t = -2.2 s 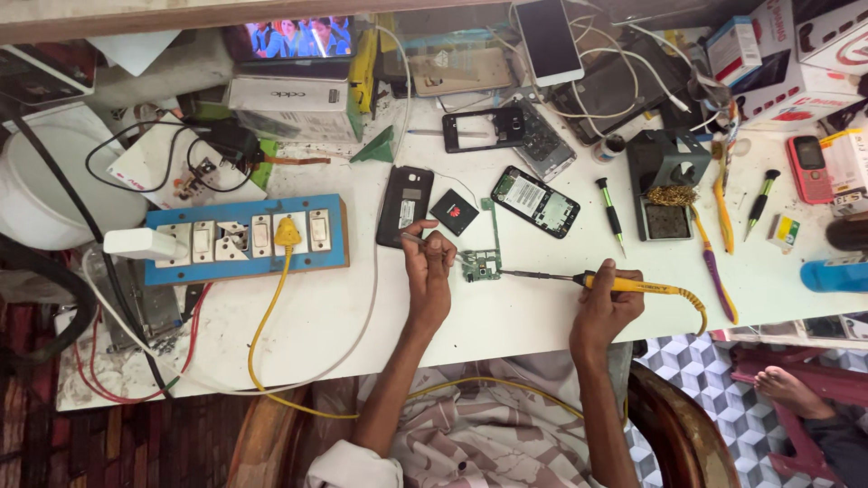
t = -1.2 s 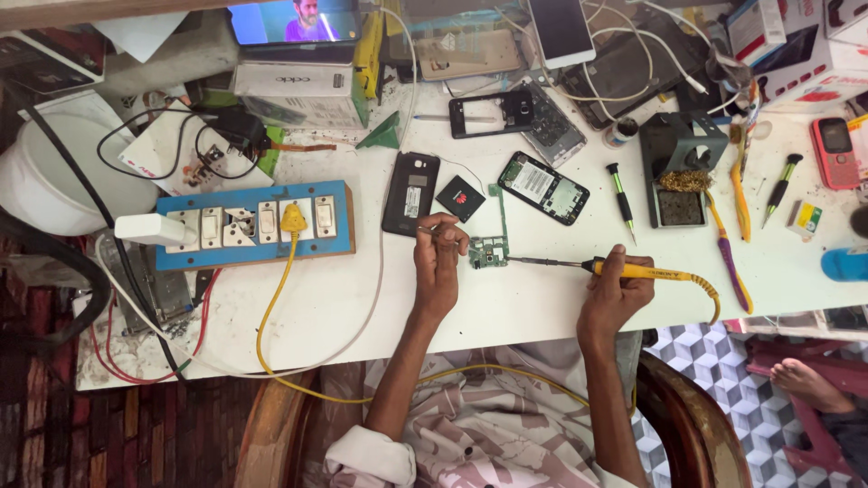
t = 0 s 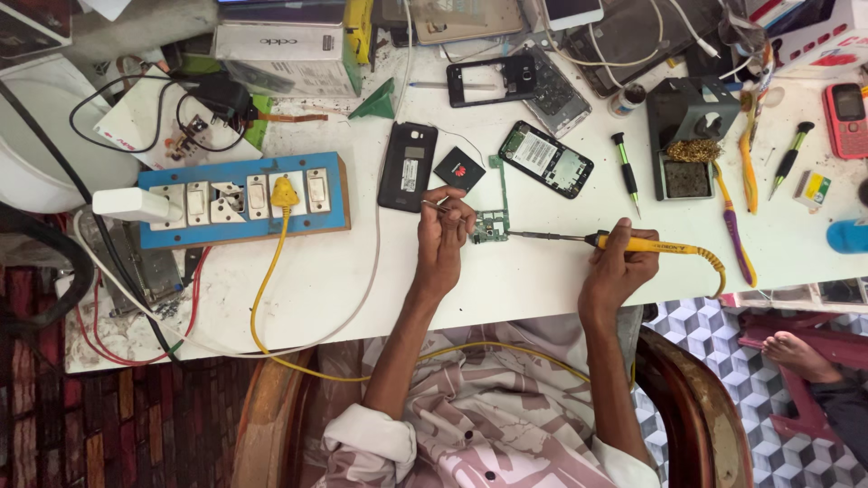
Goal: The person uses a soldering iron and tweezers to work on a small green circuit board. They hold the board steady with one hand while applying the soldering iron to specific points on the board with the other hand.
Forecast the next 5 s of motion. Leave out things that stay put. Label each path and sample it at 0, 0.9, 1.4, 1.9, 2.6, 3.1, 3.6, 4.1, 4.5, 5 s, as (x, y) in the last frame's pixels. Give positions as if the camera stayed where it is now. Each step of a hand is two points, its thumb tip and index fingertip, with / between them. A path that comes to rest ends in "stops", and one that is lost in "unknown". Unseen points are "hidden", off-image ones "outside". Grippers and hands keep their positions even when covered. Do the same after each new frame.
metal tweezers: (442, 210) (456, 209) (452, 210) (435, 204) (443, 207) (448, 207) (460, 214) (453, 217) (451, 221) (453, 227)
left hand: (454, 204)/(463, 192) (474, 206)/(459, 177) (471, 205)/(456, 179) (451, 204)/(435, 177) (453, 205)/(444, 186) (457, 207)/(453, 191) (472, 214)/(462, 202) (467, 211)/(454, 213) (466, 220)/(455, 221) (472, 223)/(456, 225)

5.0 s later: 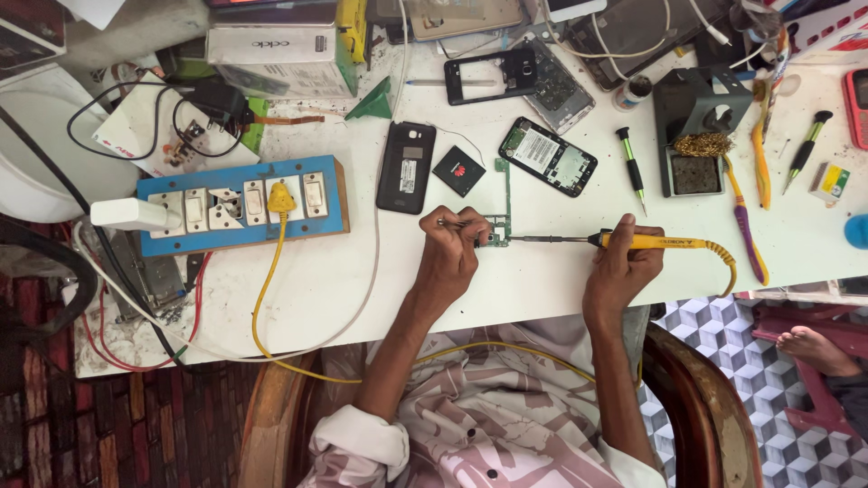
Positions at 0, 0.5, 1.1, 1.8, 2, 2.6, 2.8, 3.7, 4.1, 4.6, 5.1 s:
metal tweezers: (454, 226) (452, 222) (451, 223) (451, 224) (451, 221) (450, 221) (450, 219) (453, 223) (451, 221) (441, 215) (446, 213)
left hand: (474, 222)/(457, 225) (470, 218)/(453, 219) (470, 220)/(453, 221) (467, 219)/(452, 221) (467, 219)/(452, 222) (469, 218)/(452, 220) (471, 215)/(453, 219) (472, 219)/(454, 223) (467, 221)/(453, 222) (459, 211)/(447, 216) (463, 214)/(452, 212)

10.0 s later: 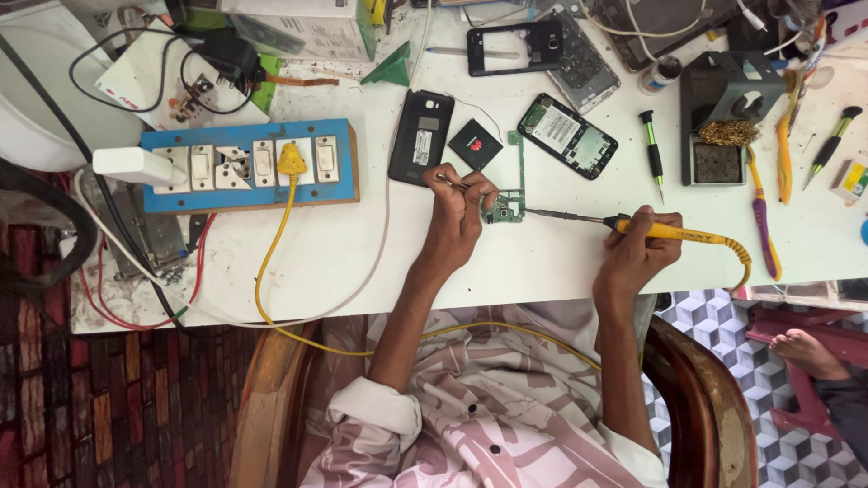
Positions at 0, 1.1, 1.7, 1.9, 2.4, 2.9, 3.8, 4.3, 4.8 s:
yellow soldering iron: (639, 228) (637, 230) (640, 233) (638, 239) (636, 239) (643, 245) (834, 36) (799, 9) (783, 5)
right hand: (648, 206)/(639, 226) (645, 207)/(639, 228) (664, 211)/(645, 229) (656, 216)/(648, 232) (656, 218)/(649, 237) (659, 221)/(654, 243) outside/(825, 53) outside outside

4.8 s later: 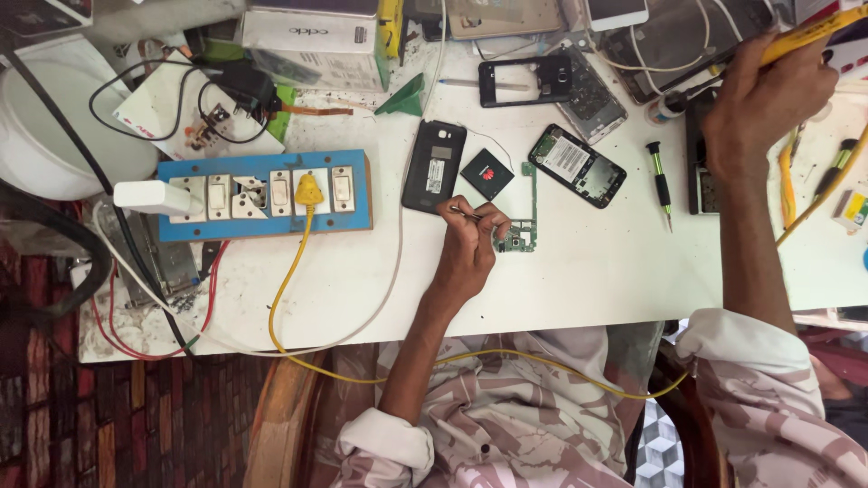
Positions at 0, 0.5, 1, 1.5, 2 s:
yellow soldering iron: (784, 46) (812, 88) (743, 239) (651, 269) (640, 275)
right hand: (776, 19)/(785, 14) (846, 49)/(801, 70) (778, 231)/(739, 239) (673, 252)/(654, 262) (658, 258)/(637, 268)

